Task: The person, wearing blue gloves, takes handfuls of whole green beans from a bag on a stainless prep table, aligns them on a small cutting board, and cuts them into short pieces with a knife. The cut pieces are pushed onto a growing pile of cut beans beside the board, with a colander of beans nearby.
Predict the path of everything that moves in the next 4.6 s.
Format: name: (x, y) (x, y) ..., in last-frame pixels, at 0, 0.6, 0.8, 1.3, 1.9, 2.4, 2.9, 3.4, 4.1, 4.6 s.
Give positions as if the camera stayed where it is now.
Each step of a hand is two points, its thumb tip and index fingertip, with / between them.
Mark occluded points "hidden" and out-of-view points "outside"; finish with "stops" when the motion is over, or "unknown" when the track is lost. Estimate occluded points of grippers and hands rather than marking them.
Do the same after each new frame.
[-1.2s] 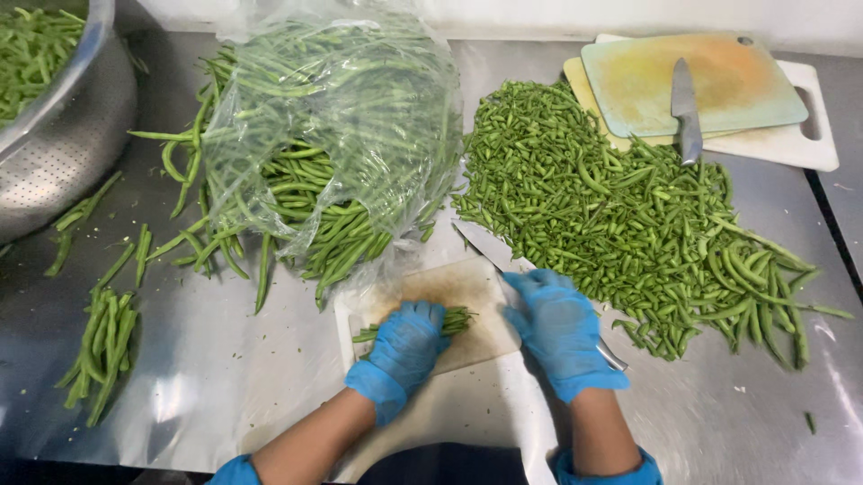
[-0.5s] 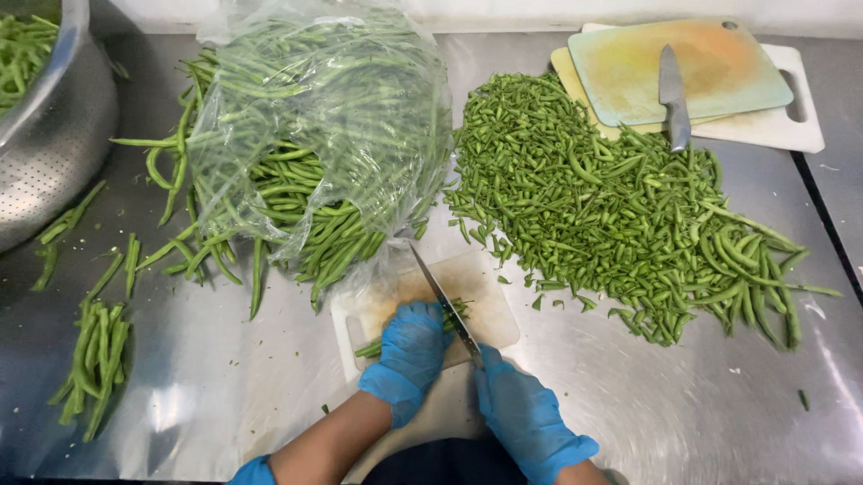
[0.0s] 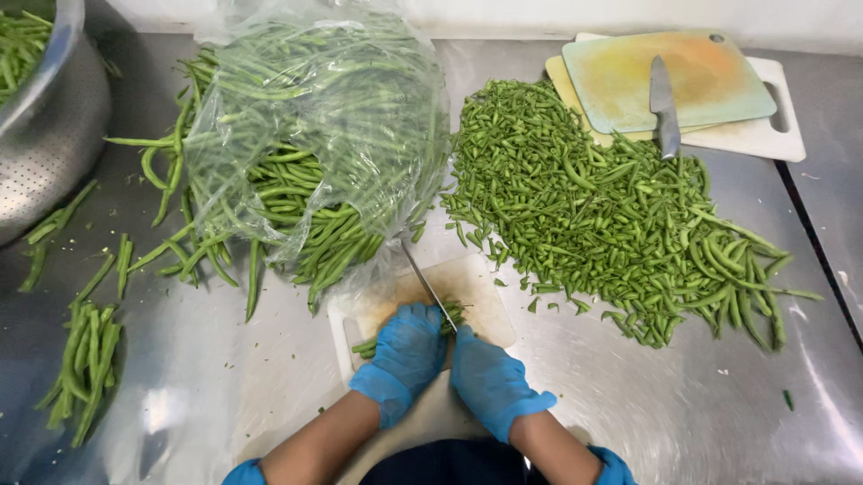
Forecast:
steel chef's knife with shiny curved handle: (450, 325) (528, 308) (533, 307) (529, 296) (528, 302) (517, 306) (516, 307) (517, 306) (476, 327) (472, 325)
small bunch of green beans: (406, 334) (397, 340) (395, 340) (107, 356) hidden hidden hidden hidden hidden hidden
handful of long green beans: hidden hidden hidden hidden hidden hidden (336, 228) (325, 284) (403, 326) (402, 331)
left hand: (444, 331)/(436, 319) (433, 338)/(433, 327) (436, 335)/(434, 329) (153, 300)/(144, 281) (317, 261)/(325, 233) (384, 226)/(349, 180) (360, 224)/(348, 213) (329, 318)/(331, 297) (430, 340)/(418, 289) (438, 345)/(424, 296)
right hand: (466, 353)/(467, 342) (530, 312)/(522, 318) (532, 309)/(527, 319) (520, 297)/(512, 291) (525, 310)/(520, 311) (518, 315)/(509, 313) (519, 317)/(510, 316) (519, 318)/(509, 310) (483, 351)/(485, 309) (484, 354)/(483, 308)

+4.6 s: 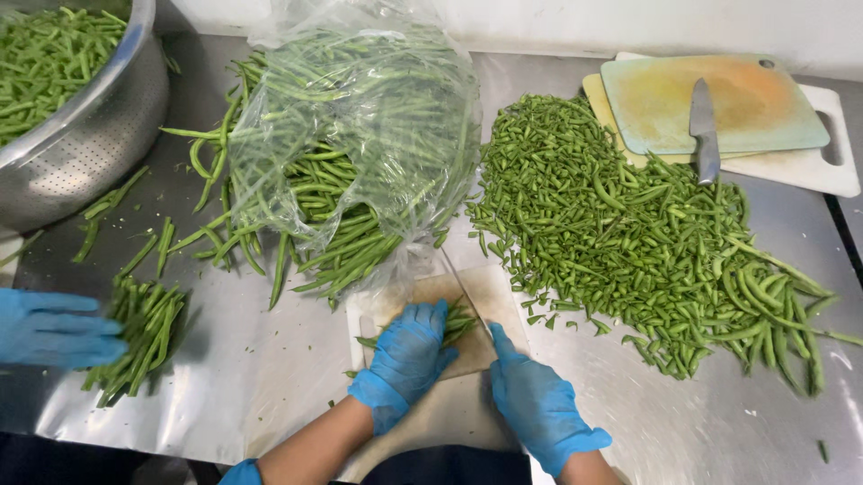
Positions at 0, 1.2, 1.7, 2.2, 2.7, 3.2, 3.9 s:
steel chef's knife with shiny curved handle: (488, 337) (452, 298) (488, 310) (480, 349) (481, 341) (531, 302) (530, 299)
handful of long green beans: (418, 335) (416, 340) (418, 342) (418, 345) (415, 339) (409, 337) (427, 307)
left hand: (452, 353)/(442, 303) (451, 358)/(439, 304) (453, 354)/(441, 312) (453, 356)/(446, 314) (450, 343)/(445, 316) (441, 325)/(444, 311) (450, 291)/(429, 262)
right hand: (498, 367)/(500, 320) (468, 337)/(462, 296) (489, 342)/(497, 310) (495, 385)/(496, 366) (490, 356)/(496, 343) (525, 319)/(537, 275) (481, 300)/(456, 276)

